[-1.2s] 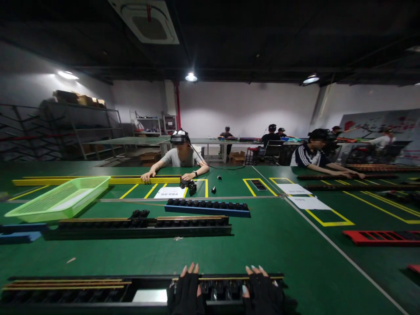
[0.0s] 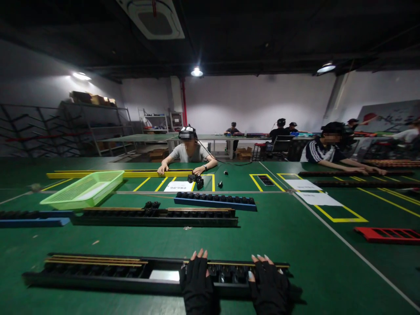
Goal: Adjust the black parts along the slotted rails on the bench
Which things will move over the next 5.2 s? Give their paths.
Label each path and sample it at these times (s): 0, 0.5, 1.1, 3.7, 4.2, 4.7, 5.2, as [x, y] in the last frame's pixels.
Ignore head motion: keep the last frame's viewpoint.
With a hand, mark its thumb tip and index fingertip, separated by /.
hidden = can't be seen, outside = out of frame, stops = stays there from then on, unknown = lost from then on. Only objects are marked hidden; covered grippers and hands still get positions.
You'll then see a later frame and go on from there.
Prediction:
left hand: [200, 270]/[205, 254] [200, 272]/[205, 254] [200, 272]/[205, 254] [202, 271]/[206, 254] [201, 271]/[206, 254] [207, 274]/[214, 255] [217, 275]/[219, 274]

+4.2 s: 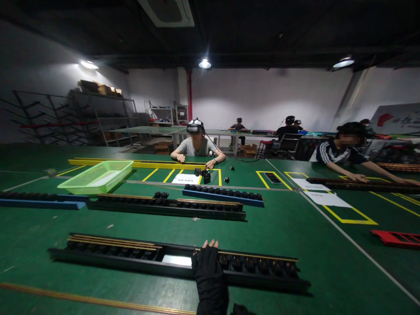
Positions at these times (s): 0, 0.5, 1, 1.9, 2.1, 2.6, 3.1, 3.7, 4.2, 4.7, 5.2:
thin brass rod: hidden hidden [272, 287] [261, 263] [256, 258] [250, 257] stops
left hand: [213, 259]/[218, 243] [220, 261]/[227, 245] [229, 263]/[230, 263] [225, 263]/[228, 249] [225, 263]/[228, 247] [226, 262]/[229, 247] [225, 262]/[228, 246] [224, 263]/[228, 247] stops

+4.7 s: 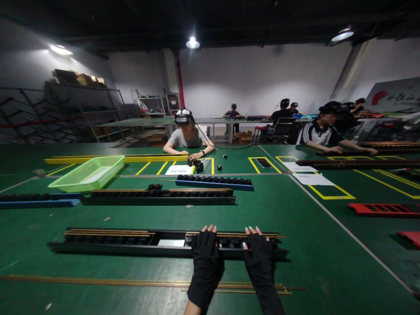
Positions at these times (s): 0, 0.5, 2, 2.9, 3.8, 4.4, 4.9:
right hand: [245, 245]/[245, 229] [245, 245]/[245, 230] [260, 233]/[261, 221] [262, 235]/[259, 226] unknown

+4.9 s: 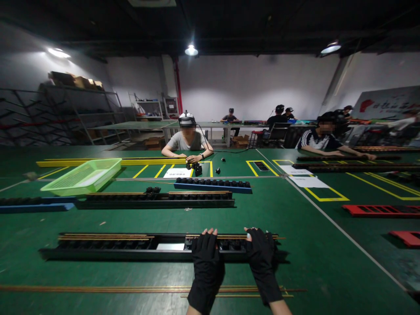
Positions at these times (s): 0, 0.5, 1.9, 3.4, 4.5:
right hand: [251, 236]/[247, 231] [250, 237]/[246, 231] [241, 236]/[238, 229] [229, 237]/[224, 231] [230, 242]/[227, 231]

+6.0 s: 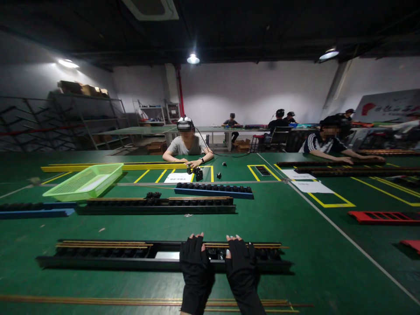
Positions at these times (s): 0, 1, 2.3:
left hand: [199, 247]/[202, 235] [200, 247]/[202, 233] [214, 251]/[213, 237]

